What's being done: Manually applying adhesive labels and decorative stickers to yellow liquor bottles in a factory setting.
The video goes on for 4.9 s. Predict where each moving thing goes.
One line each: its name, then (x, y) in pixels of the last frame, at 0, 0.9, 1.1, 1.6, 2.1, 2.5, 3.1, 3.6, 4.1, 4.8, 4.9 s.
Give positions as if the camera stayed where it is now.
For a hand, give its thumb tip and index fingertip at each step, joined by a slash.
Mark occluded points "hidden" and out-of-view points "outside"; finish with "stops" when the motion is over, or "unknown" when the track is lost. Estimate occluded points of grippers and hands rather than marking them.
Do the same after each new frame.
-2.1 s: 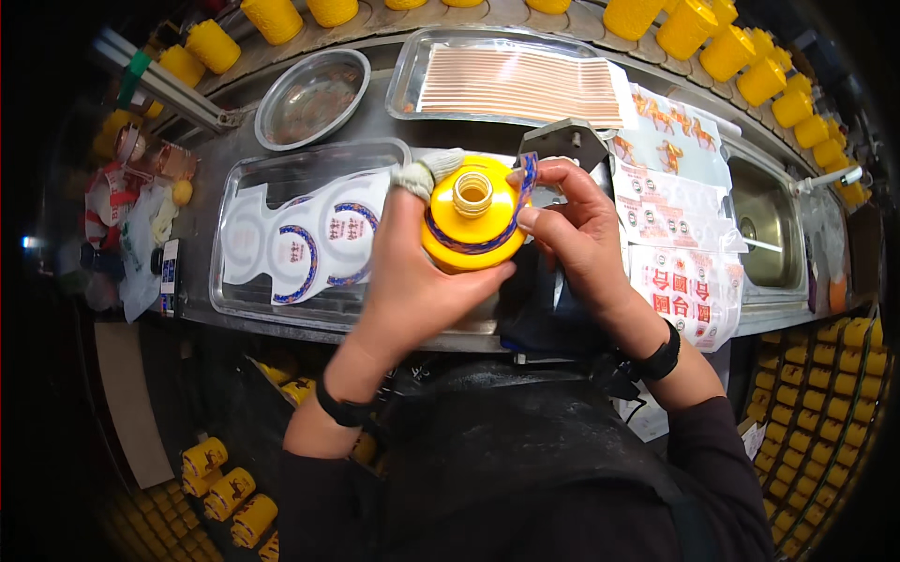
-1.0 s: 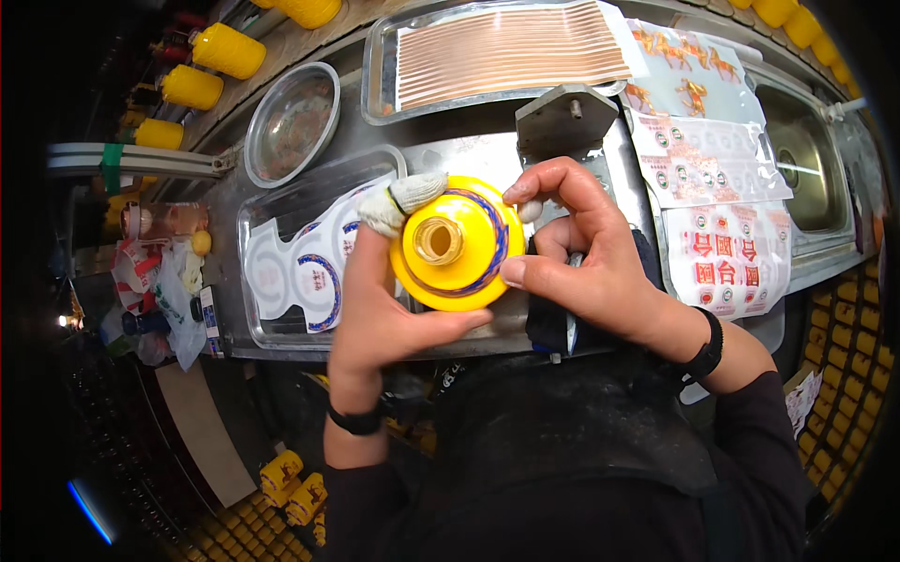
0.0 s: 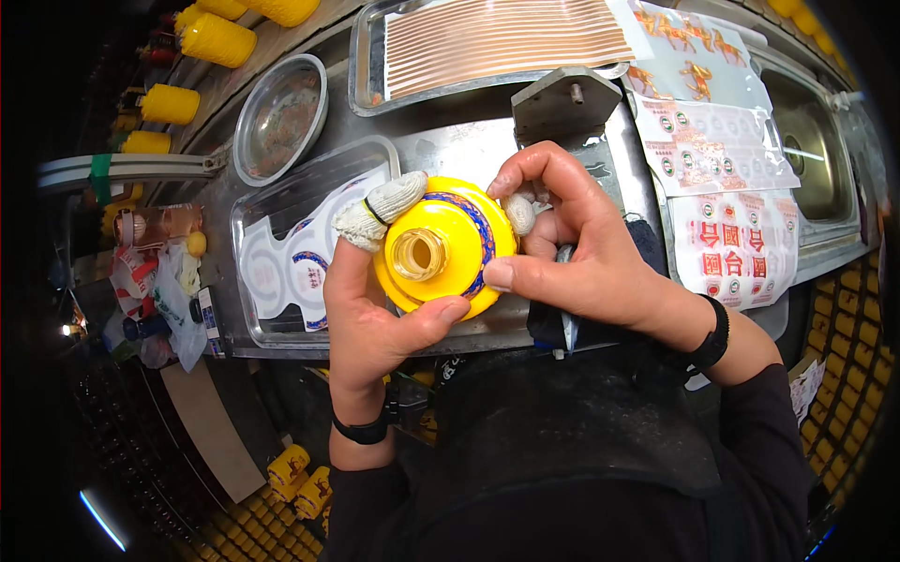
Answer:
yellow liquor bottle: (443, 249) (446, 248) (450, 248) (468, 238) (476, 228) (476, 239) (465, 235) (461, 221) (460, 248) stops
blue patterned arc decal: (488, 247) (495, 250) (496, 263) (465, 271) (466, 249) (469, 256) (456, 246) (456, 254) (456, 263) (468, 264) (471, 263)
left hand: (466, 301)/(410, 182) (470, 291)/(420, 182) (472, 287)/(423, 182) (503, 282)/(419, 187) (526, 276)/(415, 216) (533, 294)/(411, 209) (523, 286)/(392, 197) (515, 261)/(388, 199) (513, 282)/(405, 216) (493, 293)/(421, 253) (491, 292)/(426, 255)
right hand: (498, 275)/(500, 192) (547, 316)/(514, 291) (537, 269)/(507, 227) (539, 317)/(482, 317) (554, 321)/(514, 288) (453, 169)/(447, 173) (566, 318)/(505, 324) (474, 300)/(401, 270) (569, 312)/(515, 286) (516, 296)/(512, 230) (522, 297)/(513, 241)

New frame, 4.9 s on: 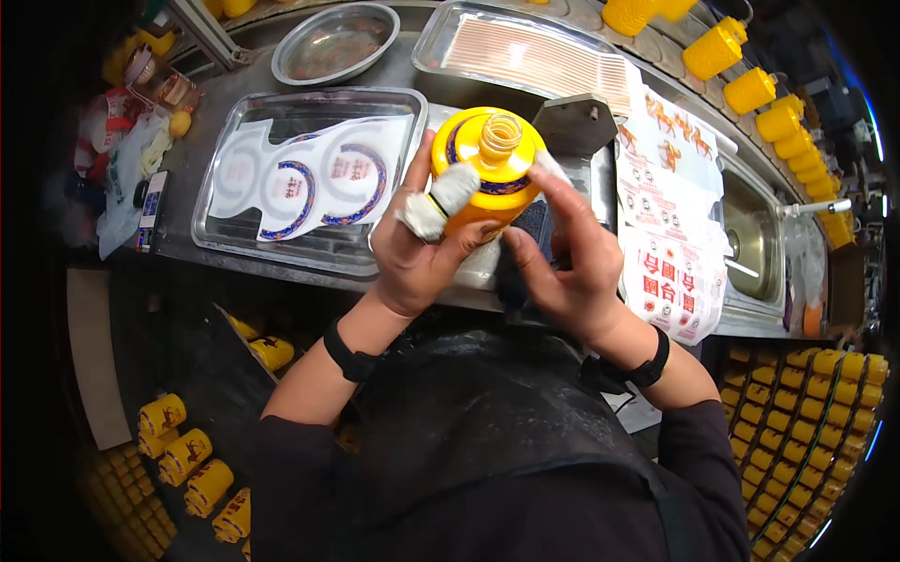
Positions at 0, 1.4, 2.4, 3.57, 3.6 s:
yellow liquor bottle: (485, 171) (577, 207) (575, 206) (589, 201) (588, 201)
blue patterned arc decal: (489, 187) (583, 139) (575, 144) (596, 129) (597, 128)
horse decal: (700, 145) (700, 145) (701, 148) (609, 177) (605, 181)
dark blue scraper: hidden hidden (709, 184) (651, 262) (644, 267)
left hand: (488, 225)/(460, 162) (582, 183)/(552, 144) (580, 192)/(539, 143) (559, 154)/(552, 129) (561, 153)/(555, 128)
right hand: (514, 237)/(538, 172) (589, 306)/(619, 212) (711, 156)/(716, 163) (637, 194)/(637, 201) (627, 197)/(629, 205)

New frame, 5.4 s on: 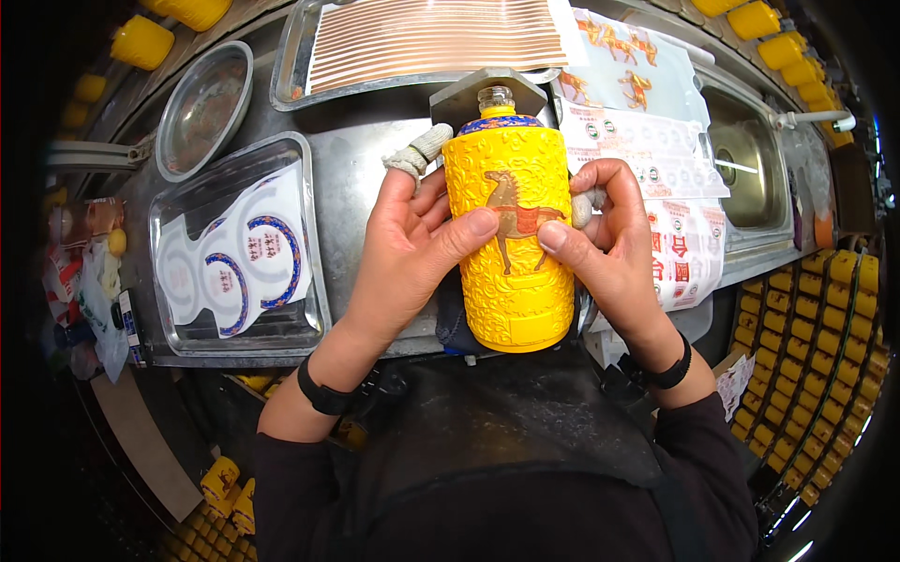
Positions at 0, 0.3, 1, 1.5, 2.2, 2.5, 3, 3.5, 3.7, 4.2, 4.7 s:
blue patterned arc decal: (499, 124) (500, 123) (508, 121) (512, 122) (505, 123) (500, 125) (494, 125) (467, 134) (476, 135) (483, 127) (490, 123)
dark blue scraper: hidden hidden (596, 283) (596, 293) (591, 303) (592, 296) (622, 241) (552, 146) (541, 199) (557, 267) (577, 231)
right hand: (541, 228)/(575, 182) (540, 228)/(577, 183) (568, 202)/(575, 185) (552, 212)/(568, 187) (548, 227)/(578, 181) (553, 222)/(576, 184) (622, 157)/(606, 163) (541, 157)/(533, 117) (544, 177)/(519, 137) (568, 295)/(540, 284) (559, 241)/(565, 204)

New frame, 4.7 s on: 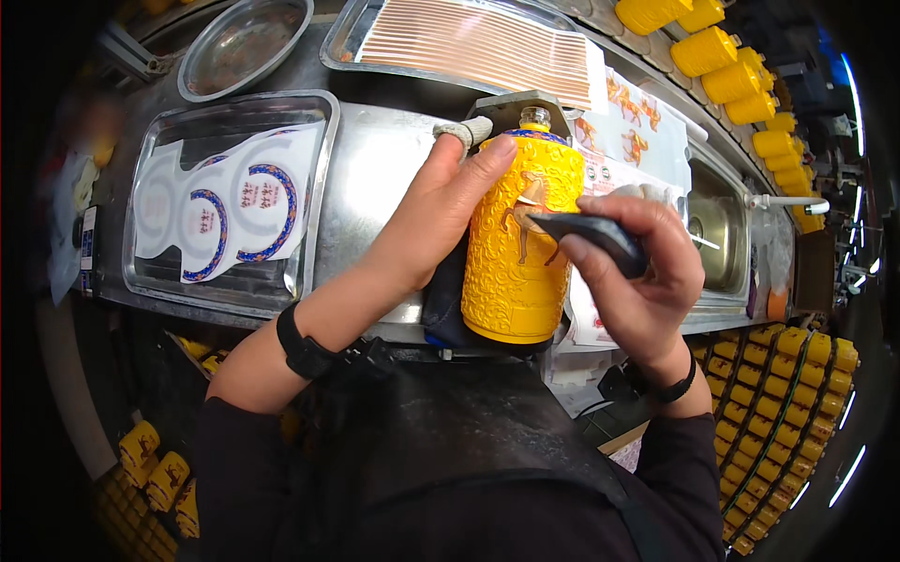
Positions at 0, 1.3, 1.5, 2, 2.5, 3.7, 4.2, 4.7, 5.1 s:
blue patterned arc decal: (534, 135) (528, 137) (526, 134) (532, 137) (532, 140) (553, 136) (551, 137) (551, 141) (541, 138)
dark blue scraper: (593, 236) (587, 179) (602, 160) (615, 199) (515, 217) (595, 246) (612, 244) (607, 295) (599, 254)
left hand: (511, 153)/(502, 148) (532, 208)/(500, 164) (527, 216)/(495, 153) (514, 275)/(511, 227) (426, 257)/(430, 193) (499, 345)/(498, 169) (505, 284)/(499, 161) (494, 324)/(506, 241) (502, 239)/(504, 172)
right hand: (574, 243)/(591, 211) (578, 160)/(580, 130) (590, 153)/(592, 122) (602, 201)/(610, 174) (542, 269)/(529, 259) (604, 229)/(613, 219) (602, 247)/(621, 230) (607, 291)/(626, 264) (602, 233)/(612, 222)

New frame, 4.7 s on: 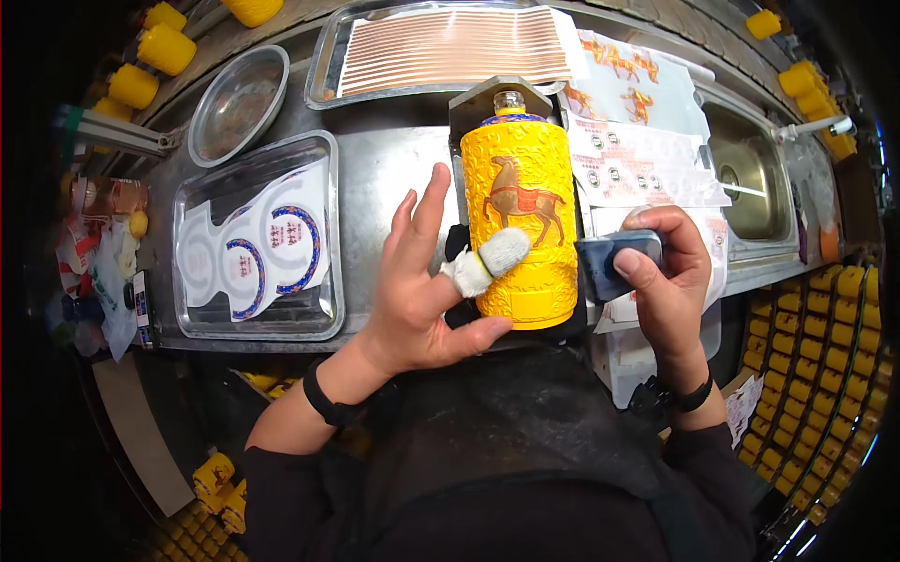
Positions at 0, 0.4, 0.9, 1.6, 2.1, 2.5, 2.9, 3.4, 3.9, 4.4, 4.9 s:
dark blue scraper: (616, 263) (602, 222) (610, 209) (607, 234) (647, 245) (687, 203) (665, 216) (674, 244) (671, 252) (654, 273) (586, 316)
calligraphy text decal: (277, 235) (277, 235) (277, 235) (277, 235) (277, 235) (277, 235) (278, 236) (280, 237) (260, 218) (349, 235) (533, 274)
left hand: (504, 314)/(500, 229) (492, 228)/(483, 162) (508, 246)/(495, 192) (509, 313)/(491, 192) (382, 265)/(358, 225) (371, 255)/(365, 211) (322, 246)/(313, 206) (263, 226)/(247, 175) (255, 214)/(257, 174) (376, 262)/(382, 207) (523, 273)/(508, 196)
right hand: (614, 258)/(631, 226) (599, 199)/(610, 185) (601, 206)/(619, 186) (612, 235)/(626, 203) (643, 192)/(631, 207) (673, 154)/(670, 153) (644, 164)/(643, 162) (654, 186)/(650, 183) (653, 193)/(649, 189) (636, 205)/(631, 200) (552, 271)/(580, 222)

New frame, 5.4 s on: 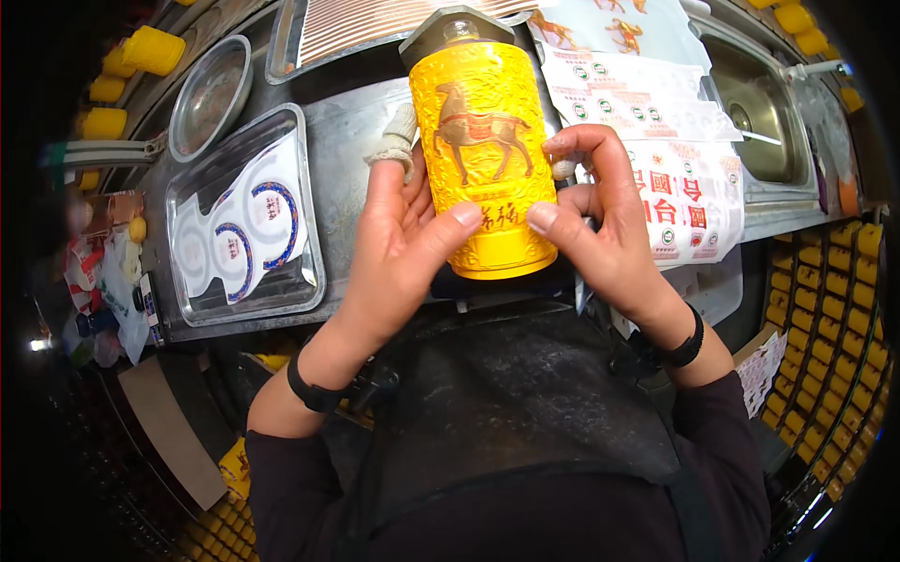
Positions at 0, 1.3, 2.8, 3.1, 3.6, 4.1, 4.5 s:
dark blue scraper: (582, 281) hidden (575, 283) (568, 280) (565, 280) (567, 280) (621, 193)
left hand: (478, 207)/(447, 145) (470, 216)/(427, 129) (486, 220)/(438, 136) (487, 219)/(440, 133) (482, 223)/(431, 125) (494, 217)/(439, 129) (489, 226)/(428, 123)

